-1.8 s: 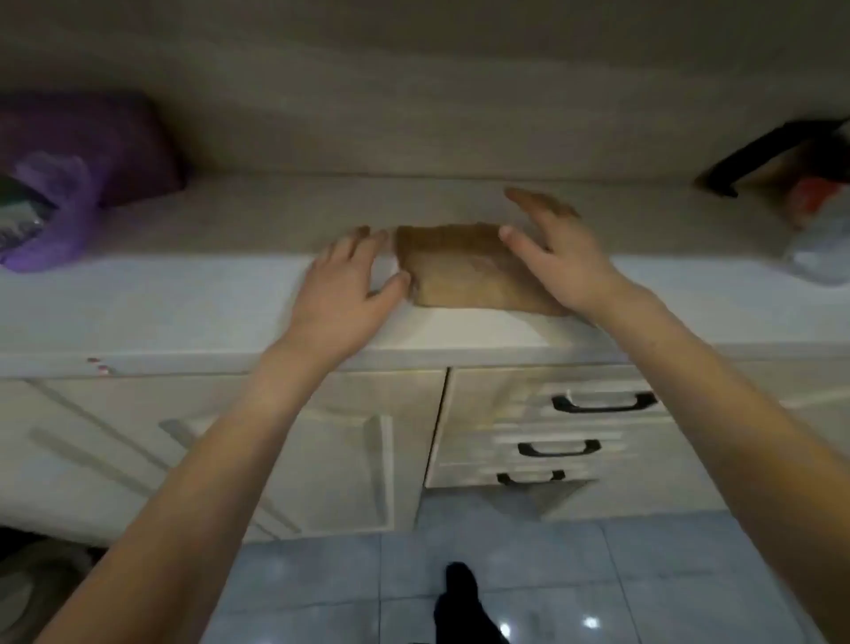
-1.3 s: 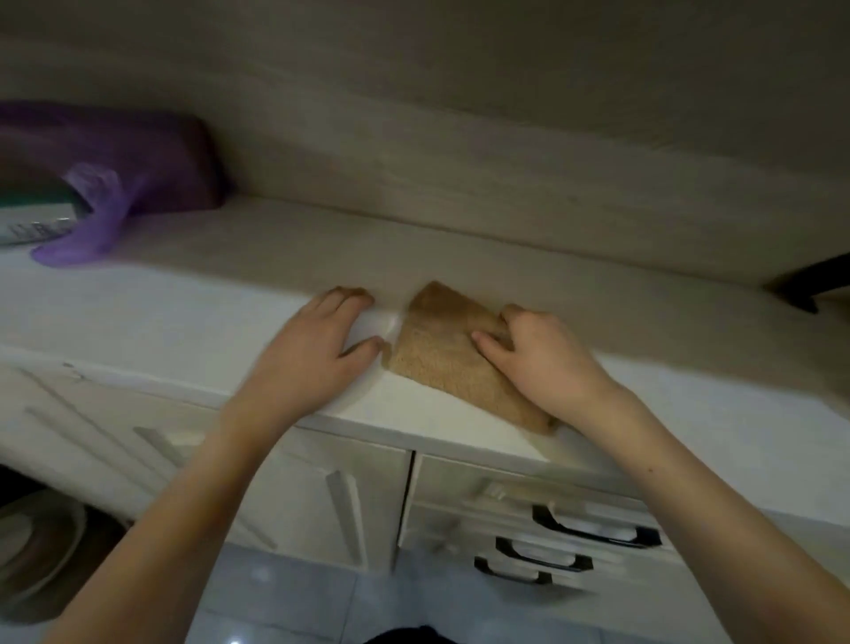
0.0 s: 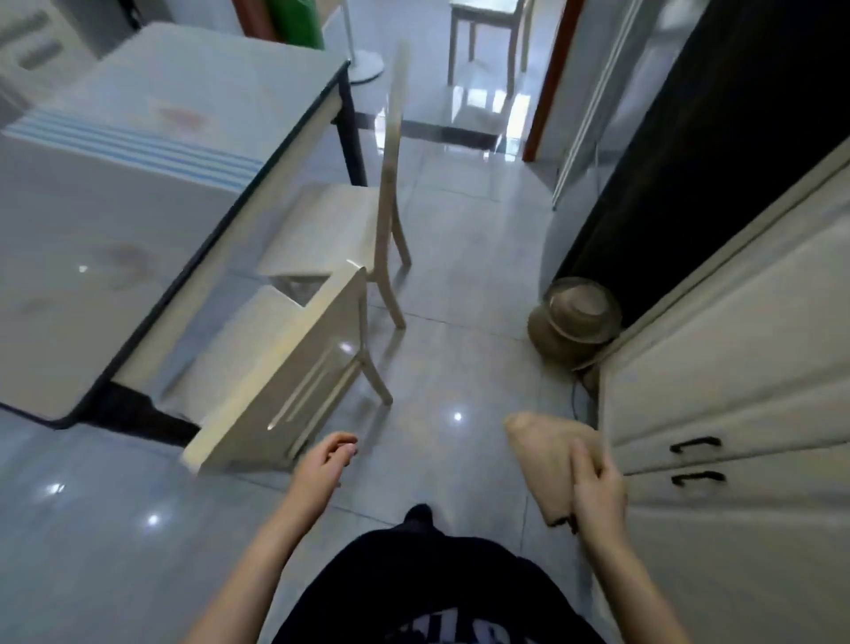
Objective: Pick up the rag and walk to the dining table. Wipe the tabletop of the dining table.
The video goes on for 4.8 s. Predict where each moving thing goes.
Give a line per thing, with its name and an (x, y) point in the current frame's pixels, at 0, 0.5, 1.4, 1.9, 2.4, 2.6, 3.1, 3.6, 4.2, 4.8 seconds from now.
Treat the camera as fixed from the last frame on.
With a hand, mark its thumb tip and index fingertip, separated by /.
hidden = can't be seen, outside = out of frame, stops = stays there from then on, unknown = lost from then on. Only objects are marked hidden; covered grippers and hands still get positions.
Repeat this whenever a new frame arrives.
brown cloth rag: (554, 458) (588, 330) (562, 106) (557, 48) (490, 4) outside outside outside outside (165, 35)
left hand: (356, 449)/(361, 447) (424, 312)/(427, 318) (458, 110)/(463, 110) (456, 65)/(463, 61) (422, 48)/(427, 43) (398, 19)/(402, 19) (358, 22)/(361, 14) outside/(320, 1) (230, 11)/(222, 21) (181, 51)/(175, 69)
right hand: (573, 434)/(568, 448) (605, 308)/(602, 321) (574, 88)/(572, 104) (565, 30)/(565, 44) outside/(493, 1) outside outside outside outside (179, 34)/(165, 42)

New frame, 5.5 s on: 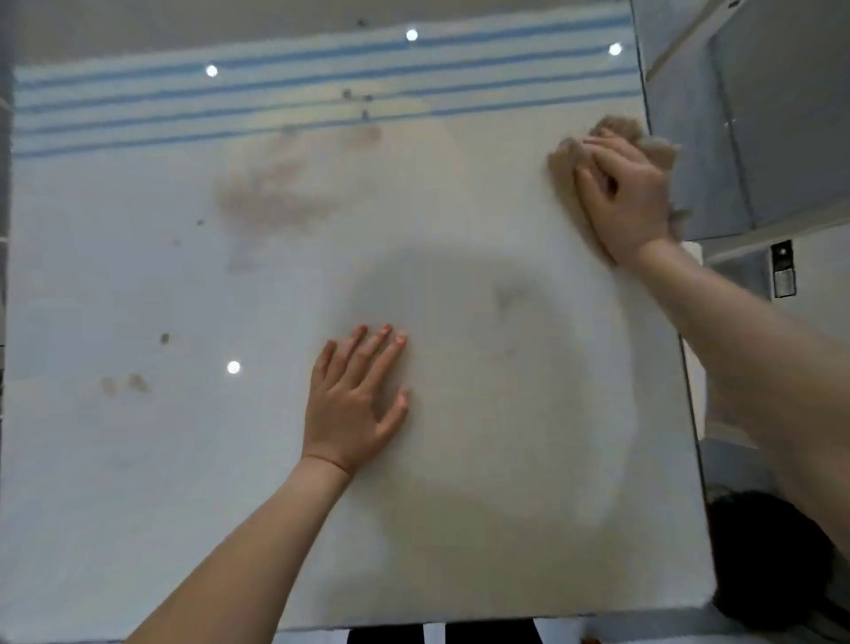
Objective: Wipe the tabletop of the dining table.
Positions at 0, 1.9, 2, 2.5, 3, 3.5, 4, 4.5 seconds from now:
brown cloth rag: (611, 179) (516, 531) (518, 461) (420, 77) (605, 258) (500, 437) (503, 201) (487, 460)
left hand: (401, 386)/(396, 334) (400, 388)/(396, 336) (399, 386)/(397, 333) (398, 384)/(396, 333) (397, 385)/(395, 333) (397, 382)/(394, 332) (398, 383)/(395, 332) (392, 404)/(395, 346)
right hand: (580, 166)/(577, 158) (495, 585)/(456, 559) (494, 494)/(471, 473) (375, 65)/(394, 93) (573, 248)/(572, 227) (473, 466)/(460, 450) (464, 196)/(467, 192) (446, 450)/(450, 426)

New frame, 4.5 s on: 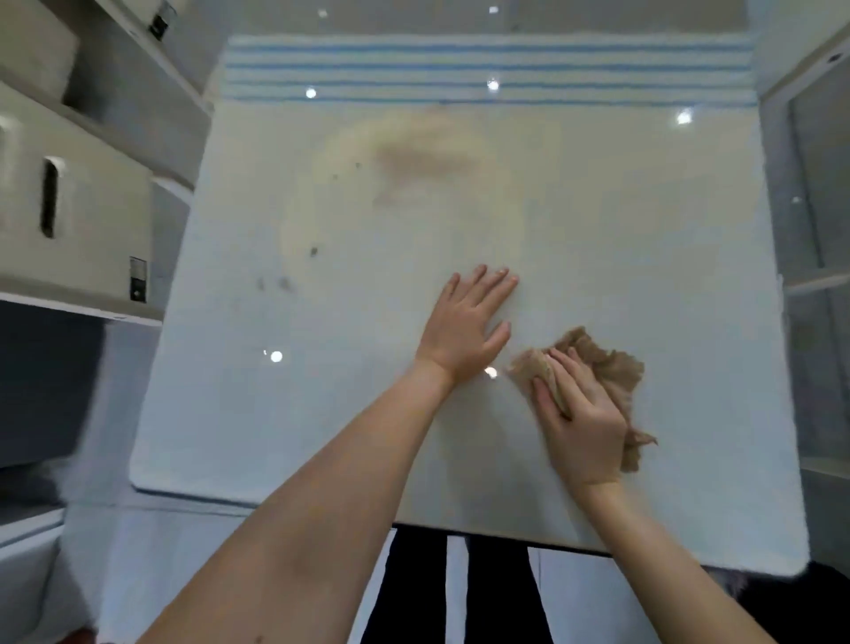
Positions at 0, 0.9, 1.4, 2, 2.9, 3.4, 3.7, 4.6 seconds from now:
brown cloth rag: (584, 389) (473, 239) (420, 110) (575, 113) (546, 127) (280, 247) (537, 115) (510, 174)
left hand: (503, 327)/(508, 282) (357, 360)/(360, 315) stops
right hand: (545, 376)/(550, 357) (441, 248)/(442, 237) (387, 109)/(400, 127) (550, 99)/(550, 124) (525, 103)/(539, 115) (251, 278)/(257, 275) (507, 106)/(510, 128) (480, 165)/(485, 175)

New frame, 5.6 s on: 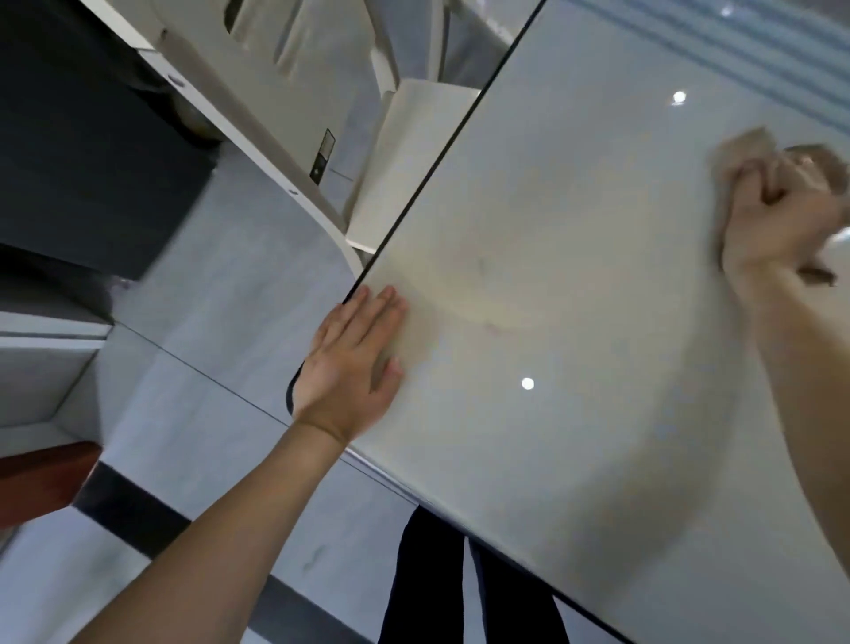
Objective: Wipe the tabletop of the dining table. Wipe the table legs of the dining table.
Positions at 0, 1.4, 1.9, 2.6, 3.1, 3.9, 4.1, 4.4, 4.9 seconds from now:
brown cloth rag: (777, 193) (581, 456) (839, 308) (717, 534) (494, 436) (671, 582) (515, 472) (486, 453) (351, 562)
left hand: (392, 351)/(397, 299) (390, 347)/(393, 302) (393, 351)/(396, 304) (387, 350)/(401, 300) (368, 344)/(385, 303) (374, 348)/(393, 305) (375, 351)/(396, 308) (373, 357)/(397, 311) (260, 384)/(283, 353)
right hand: (752, 166)/(734, 195) (527, 471)/(532, 439) (818, 264)/(834, 262) (687, 487)/(711, 465) (456, 414)/(473, 393) (643, 543)/(669, 526) (482, 437)/(504, 419) (461, 424)/(481, 413) (380, 586)/(363, 545)

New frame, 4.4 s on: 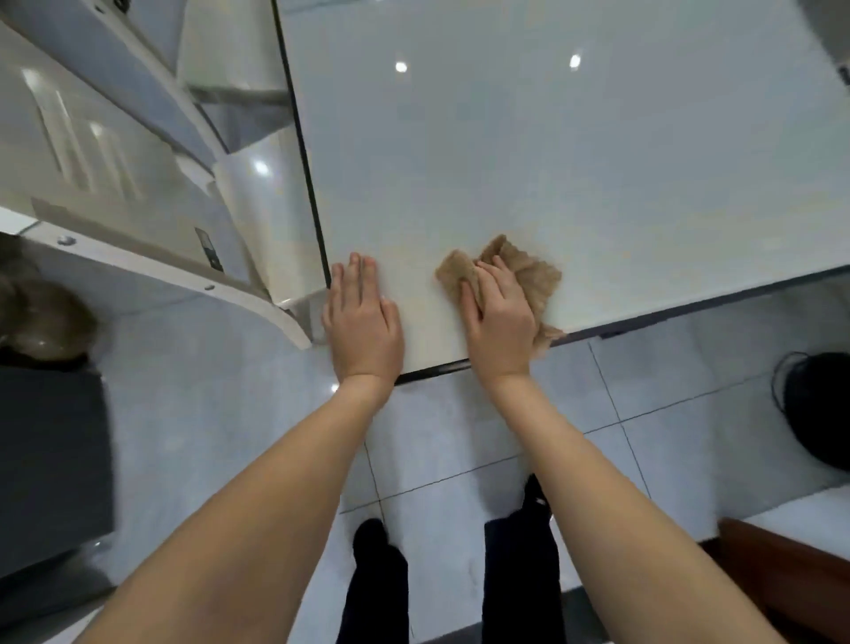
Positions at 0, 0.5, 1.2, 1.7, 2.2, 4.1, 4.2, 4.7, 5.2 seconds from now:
brown cloth rag: (502, 285) (492, 427) (448, 399) (408, 374) (400, 382) hidden hidden (404, 399) (406, 398)
left hand: (381, 300)/(367, 263) (323, 386)/(319, 356) (371, 350)/(383, 352) (380, 377)/(387, 354) (375, 357)/(378, 361) unknown
right hand: (471, 283)/(477, 269) (521, 413)/(488, 414) (460, 404)/(446, 401) (396, 374)/(402, 368) (393, 379)/(392, 377) unknown

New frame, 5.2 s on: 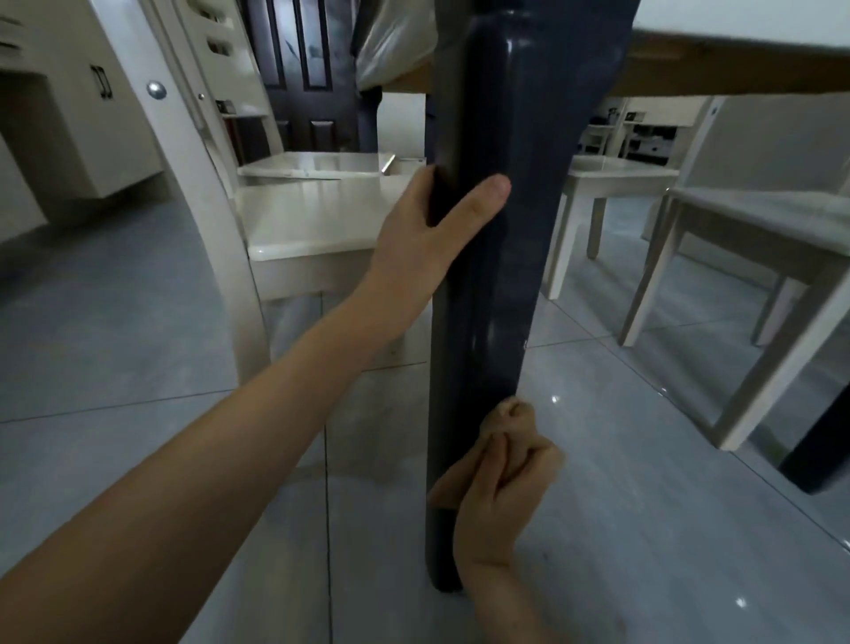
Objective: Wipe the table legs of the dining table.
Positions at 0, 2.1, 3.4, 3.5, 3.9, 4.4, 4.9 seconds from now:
brown cloth rag: (494, 449) hidden hidden hidden (510, 324) (473, 513) outside

